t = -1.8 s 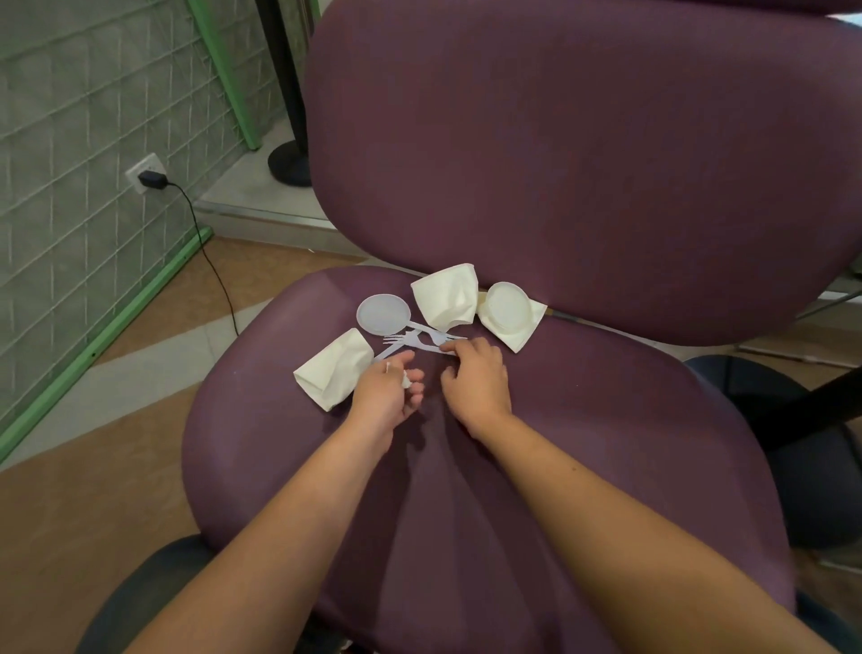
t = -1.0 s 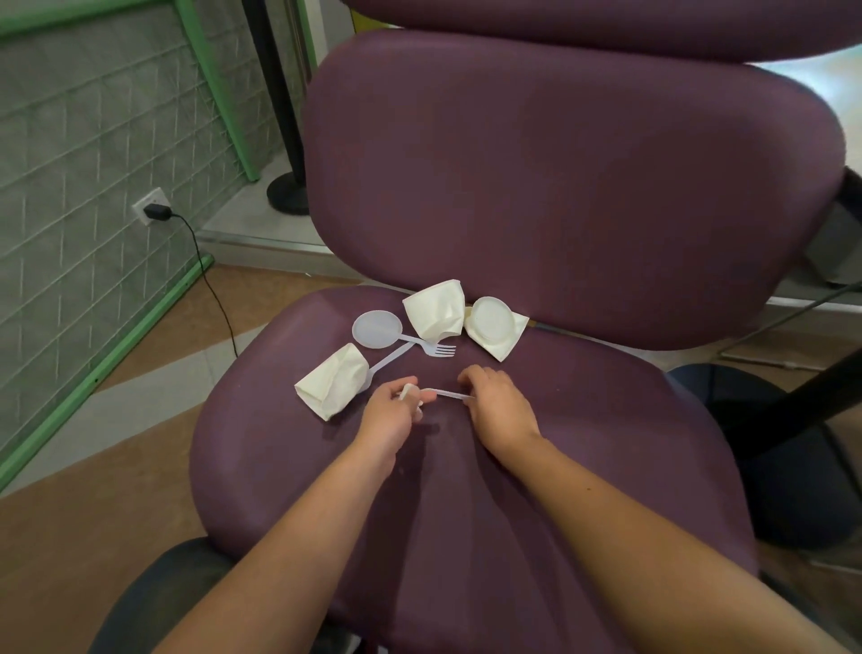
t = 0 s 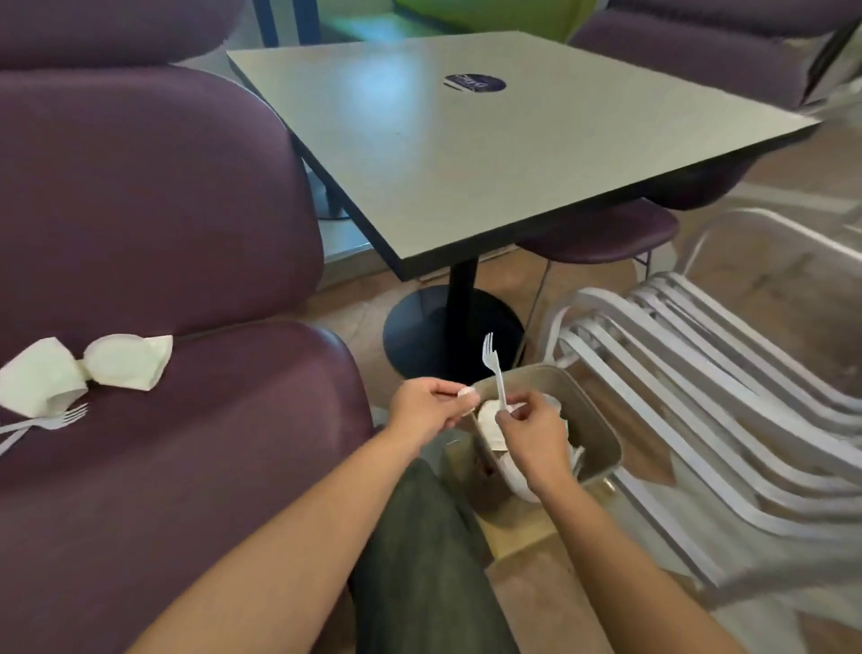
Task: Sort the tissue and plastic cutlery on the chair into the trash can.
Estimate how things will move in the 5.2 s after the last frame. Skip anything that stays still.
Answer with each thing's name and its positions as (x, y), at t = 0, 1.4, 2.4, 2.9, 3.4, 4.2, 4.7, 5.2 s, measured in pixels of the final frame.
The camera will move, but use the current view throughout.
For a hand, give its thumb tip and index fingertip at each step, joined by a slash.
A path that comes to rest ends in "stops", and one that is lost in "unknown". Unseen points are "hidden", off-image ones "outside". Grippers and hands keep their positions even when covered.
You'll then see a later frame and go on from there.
white plastic fork: (11, 440) (11, 440) outside (58, 443) (336, 375) hidden hidden hidden
crushed white paper cup: outside outside outside outside (275, 416) (503, 408) (539, 455) (539, 455)
left hand: (479, 400)/(469, 395) outside/(3, 487) outside outside (244, 389)/(268, 411) (478, 392)/(476, 397) (487, 397)/(485, 389) (311, 379)/(314, 362)
right hand: (502, 413)/(504, 406) (107, 495)/(89, 489) outside (56, 472)/(60, 467) (331, 407)/(334, 394) (501, 426)/(510, 401) (549, 431)/(566, 411) (351, 381)/(354, 359)

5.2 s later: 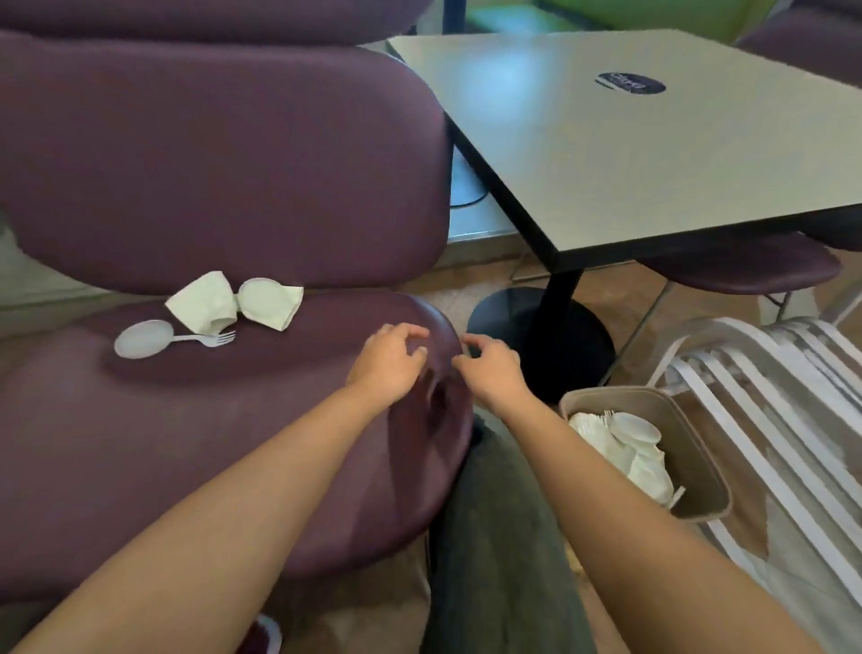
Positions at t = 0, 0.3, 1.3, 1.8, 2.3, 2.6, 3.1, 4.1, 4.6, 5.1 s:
white plastic fork: (203, 338) (203, 338) (205, 351) (226, 350) (387, 354) (536, 372) (632, 404) (592, 414) stops
round translucent plastic lid: (263, 298) (263, 298) (247, 289) (270, 320) (428, 349) (562, 382) (587, 407) (643, 463) stops
round translucent plastic lid: (143, 338) (143, 338) (143, 338) (143, 338) (143, 338) (143, 338) (143, 338) (143, 338) (143, 338) (191, 356)
left hand: (421, 348)/(425, 334) (294, 343)/(299, 326) (194, 351)/(184, 346) (227, 361)/(214, 363) (391, 363)/(389, 357) (537, 382)/(532, 374) (633, 422)/(615, 419) (325, 341)/(332, 336) (201, 358)/(191, 346) (192, 365)/(159, 326)
right hand: (457, 358)/(461, 338) (347, 341)/(349, 322) (240, 297)/(273, 280) (286, 323)/(285, 322) (440, 359)/(445, 349) (564, 389)/(572, 380) (665, 430)/(672, 417) (368, 347)/(370, 328) (277, 345)/(281, 318) (258, 327)/(274, 290)

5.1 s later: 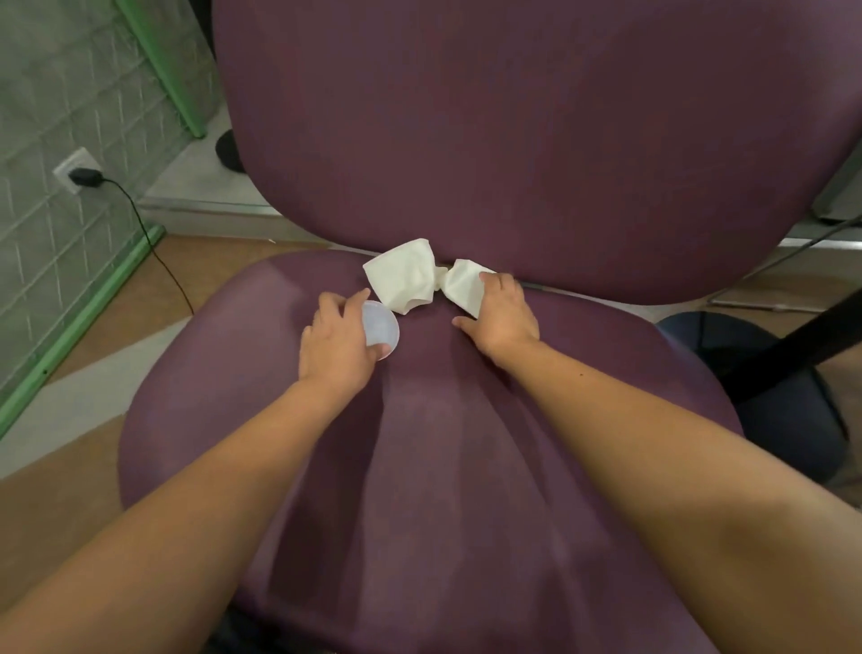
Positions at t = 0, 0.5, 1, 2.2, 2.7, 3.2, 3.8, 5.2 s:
crushed white paper cup: (401, 275) (401, 275) (401, 275) (401, 275) (401, 275) (401, 275) (403, 275) (545, 337)
crushed white paper cup: (466, 286) (507, 299) (725, 404) outside stops
crumpled white paper piece: (440, 278) (440, 278) (440, 278) (440, 278) (440, 278) (440, 278) (440, 278) (641, 402)
round translucent plastic lid: (379, 328) (416, 335) (629, 379) outside stops
left hand: (384, 344)/(360, 290) (407, 339)/(410, 300) (647, 408)/(667, 338) outside (673, 417)/(682, 392) (463, 338)/(447, 317) (392, 272)/(359, 289) (524, 346)/(505, 342)
right hand: (459, 316)/(485, 274) (528, 306)/(533, 288) (811, 435)/(823, 405) outside (768, 470)/(760, 430) (548, 377)/(543, 346) (463, 300)/(459, 277) (637, 429)/(652, 405)

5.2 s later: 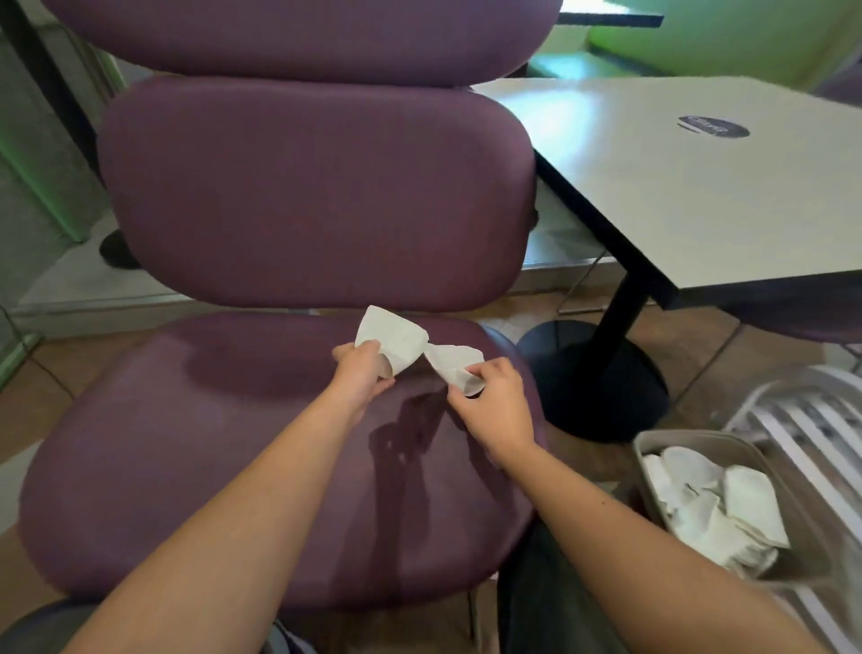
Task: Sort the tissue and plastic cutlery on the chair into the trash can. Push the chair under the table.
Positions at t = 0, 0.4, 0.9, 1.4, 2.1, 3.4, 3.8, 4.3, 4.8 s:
crushed white paper cup: (391, 338) (572, 387) (675, 440) (715, 457) (727, 482) hidden hidden hidden hidden
crumpled white paper piece: (455, 365) (627, 439) (730, 488) hidden hidden hidden hidden hidden hidden
purple padded chair: (310, 344) (310, 344) (310, 344) (310, 344) (310, 344) (310, 344) (310, 344) (365, 212) (361, 228)
left hand: (374, 346)/(366, 349) (549, 382)/(545, 379) (653, 424)/(635, 414) (681, 442)/(667, 430) (656, 440)/(651, 426) (311, 100)/(296, 76) outside outside outside
right hand: (455, 383)/(467, 368) (625, 453)/(642, 441) (733, 496)/(767, 479) (722, 479)/(757, 470) (728, 503)/(737, 488) (351, 105)/(371, 81) outside outside outside

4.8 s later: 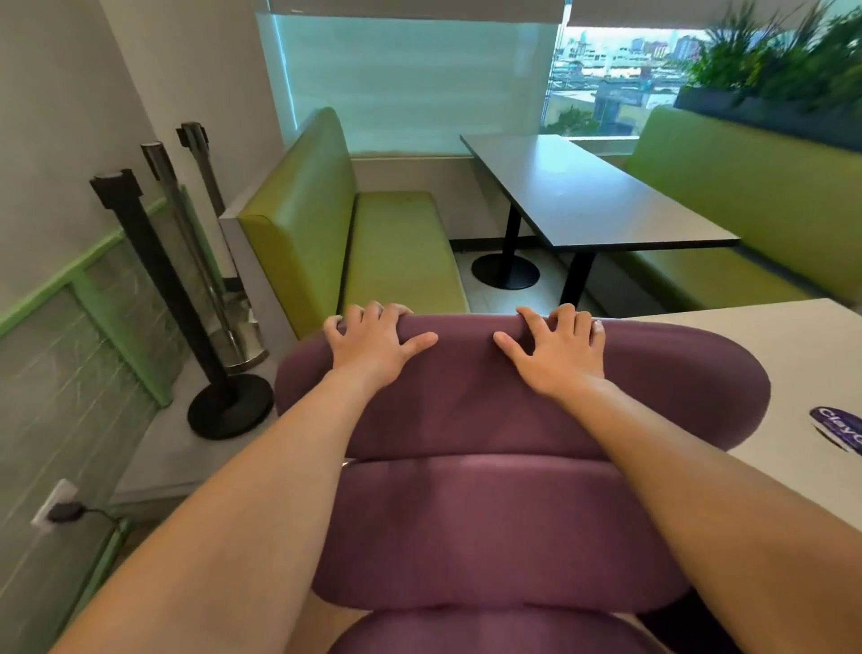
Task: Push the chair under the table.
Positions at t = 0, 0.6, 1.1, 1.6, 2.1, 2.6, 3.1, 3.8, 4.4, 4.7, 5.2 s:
purple padded chair: (505, 519) (460, 518) (347, 510) (329, 521) (267, 626) outside outside outside outside outside outside
left hand: (434, 330)/(406, 313) (375, 328)/(348, 315) (235, 339)/(215, 324) (179, 353)/(196, 364) (15, 476)/(58, 476) outside outside outside outside outside outside
right hand: (500, 332)/(524, 308) (447, 323)/(475, 304) (325, 319)/(350, 287) (262, 338)/(334, 356) (147, 428)/(246, 423) (6, 542)/(145, 509) outside outside unknown

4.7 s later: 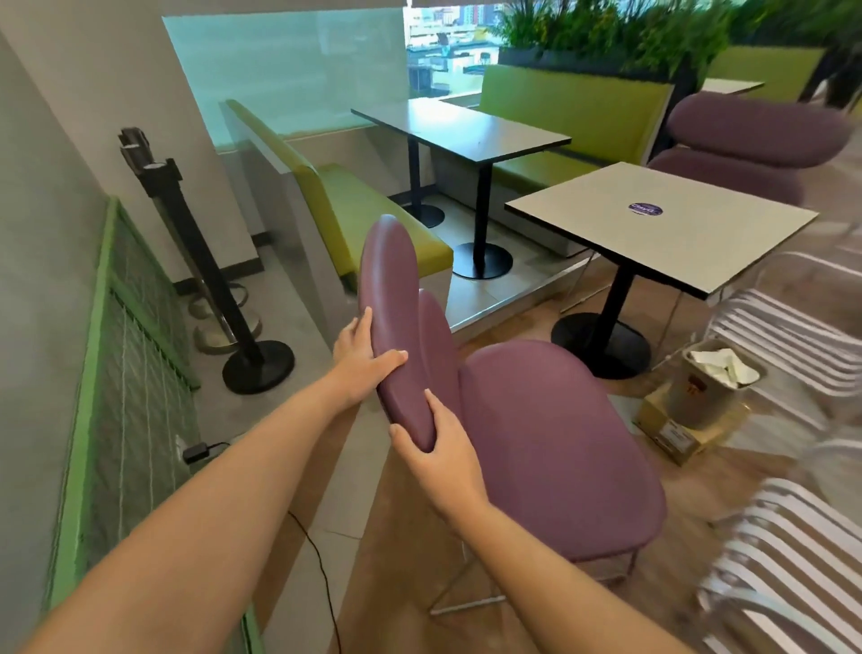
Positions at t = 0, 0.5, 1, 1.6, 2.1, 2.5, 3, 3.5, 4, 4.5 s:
purple padded chair: (471, 398) (447, 375) (464, 398) (554, 489) (567, 525) (527, 495) (576, 521) (695, 586) (779, 649) (742, 594)
left hand: (406, 351)/(366, 309) (402, 317)/(407, 341) (422, 329)/(415, 361) (512, 392)/(489, 409) (546, 444)/(531, 447) (485, 397)/(465, 407) (527, 419)/(492, 438) (635, 478)/(600, 504) (766, 540)/(696, 539) (714, 503)/(631, 506)
right hand: (393, 422)/(429, 383) (379, 387)/(419, 372) (412, 416)/(433, 410) (597, 508)/(593, 474) (645, 528)/(655, 525) (519, 454)/(572, 468) (582, 496)/(637, 507) (752, 568)/(791, 551) outside (803, 560)/(833, 524)

